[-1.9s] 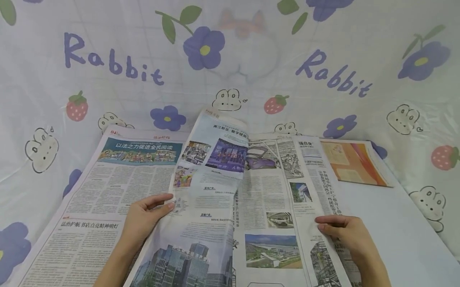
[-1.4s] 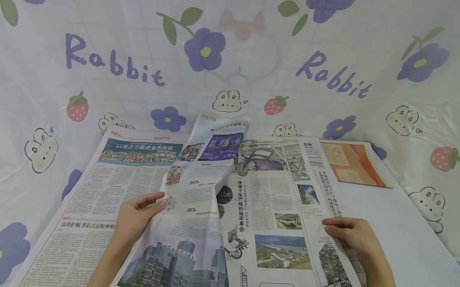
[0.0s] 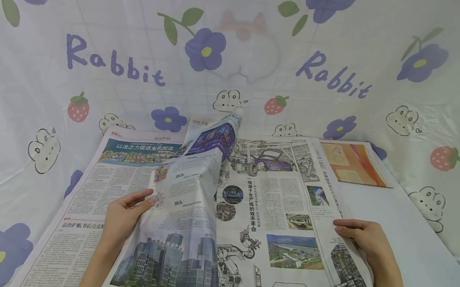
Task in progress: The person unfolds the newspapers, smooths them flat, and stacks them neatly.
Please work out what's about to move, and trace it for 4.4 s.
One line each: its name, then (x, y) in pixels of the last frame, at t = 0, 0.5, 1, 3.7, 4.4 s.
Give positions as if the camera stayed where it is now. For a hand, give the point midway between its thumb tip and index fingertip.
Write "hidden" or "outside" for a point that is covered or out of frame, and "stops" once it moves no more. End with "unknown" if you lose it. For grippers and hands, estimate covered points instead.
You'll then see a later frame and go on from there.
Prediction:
large newspaper with purple car illustration: (217, 215) (209, 212) (206, 210) (203, 207) (201, 206)
left hand: (164, 190) (143, 193) (102, 205) (85, 202) (124, 200)

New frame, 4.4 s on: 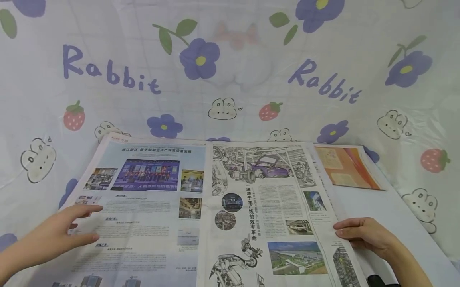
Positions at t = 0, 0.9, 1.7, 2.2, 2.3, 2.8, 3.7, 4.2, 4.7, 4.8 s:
small newspaper with orange back page: (346, 167) (346, 167) (346, 167) (346, 167) (346, 167) (346, 167) (342, 159) (352, 161) (360, 166) (362, 167)
left hand: (121, 214) (182, 214) stops
right hand: (328, 222) (328, 222) (343, 203) (337, 186) (336, 185) (336, 179) (332, 174) (339, 175) (351, 176) (354, 176)

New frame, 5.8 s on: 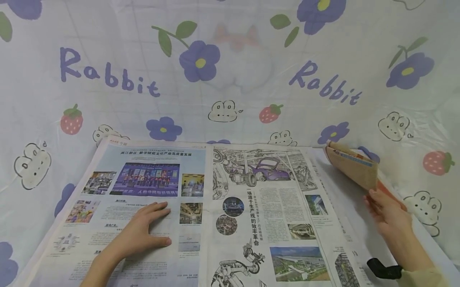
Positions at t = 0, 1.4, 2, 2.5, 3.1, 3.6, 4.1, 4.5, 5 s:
small newspaper with orange back page: (358, 170) (312, 197) (292, 202) (270, 205) (267, 206) (260, 208) (241, 213) (224, 215) (230, 230)
right hand: (361, 186) (306, 207) (286, 213) (267, 217) (263, 218) (258, 222) (243, 231) (261, 221) (281, 211)

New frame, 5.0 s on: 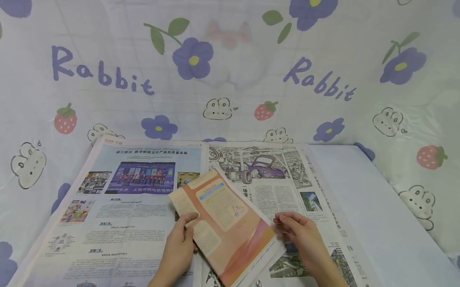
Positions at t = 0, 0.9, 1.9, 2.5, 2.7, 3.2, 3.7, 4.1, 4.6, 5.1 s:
small newspaper with orange back page: (225, 227) (235, 237) (234, 238) (236, 236) (236, 236) (227, 236) (224, 236) (226, 236) (230, 236) (234, 237)
left hand: (203, 212) (212, 215) (210, 215) (216, 213) (240, 223) (252, 229) (250, 226) (241, 221) (233, 214) (238, 221)
right hand: (276, 208) (267, 217) (264, 226) (267, 222) (269, 218) (256, 222) (252, 222) (253, 221) (257, 219) (257, 228)

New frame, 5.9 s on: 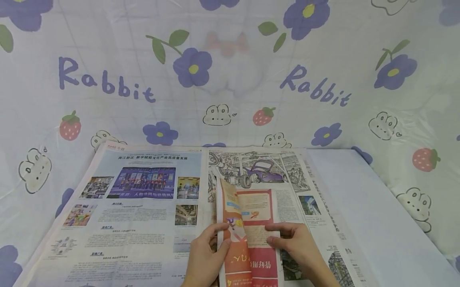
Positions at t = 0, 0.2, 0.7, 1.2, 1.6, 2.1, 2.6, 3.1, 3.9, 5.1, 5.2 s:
small newspaper with orange back page: (246, 238) (246, 238) (243, 235) (224, 232) stops
left hand: (235, 222) (234, 222) (225, 217) (185, 210) (172, 213) (169, 210) (170, 209) (172, 216) (176, 224) (171, 224) (170, 224)
right hand: (267, 223) (268, 222) (272, 219) (278, 217) stops

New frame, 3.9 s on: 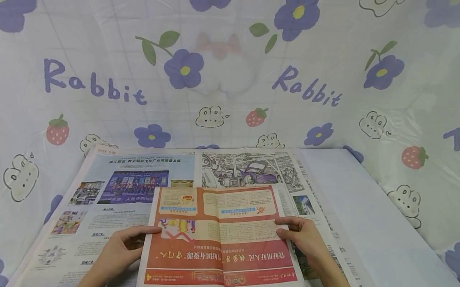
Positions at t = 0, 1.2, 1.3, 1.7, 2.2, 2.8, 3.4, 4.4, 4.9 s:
small newspaper with orange back page: (219, 236) (219, 231) (219, 233) (215, 231) (213, 232) (210, 232) (208, 231) (218, 219) (219, 218)
left hand: (169, 228) (164, 228) (164, 228) (159, 223) (158, 220) (158, 215) (156, 215) (154, 200) (166, 194)
right hand: (276, 217) (275, 219) (276, 218) (279, 211) (283, 211) (277, 211) (277, 213) (285, 185) (279, 187)

